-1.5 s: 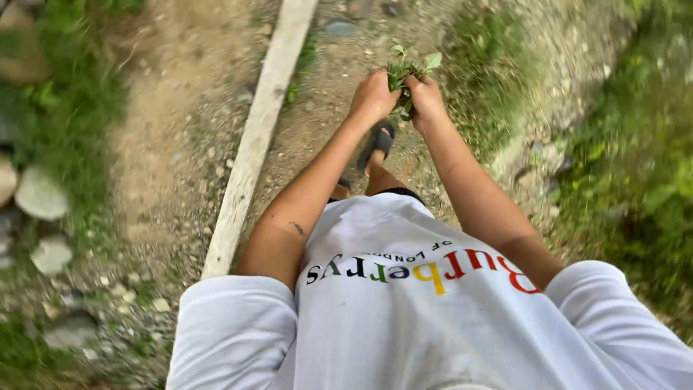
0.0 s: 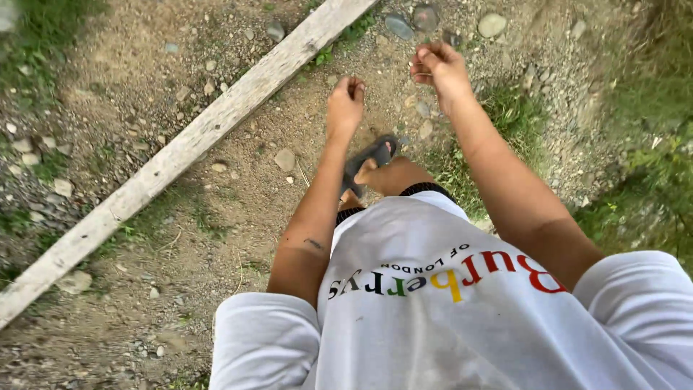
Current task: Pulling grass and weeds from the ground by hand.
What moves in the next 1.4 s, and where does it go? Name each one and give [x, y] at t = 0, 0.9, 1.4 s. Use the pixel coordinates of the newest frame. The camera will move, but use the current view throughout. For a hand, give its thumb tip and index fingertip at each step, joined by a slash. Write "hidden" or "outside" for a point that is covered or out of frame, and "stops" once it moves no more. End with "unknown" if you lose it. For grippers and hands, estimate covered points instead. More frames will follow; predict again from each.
left hand: [361, 82]/[360, 81] [332, 48]/[325, 40] [329, 44]/[321, 25]
right hand: [424, 50]/[419, 48] [351, 15]/[348, 9] [338, 32]/[324, 17]

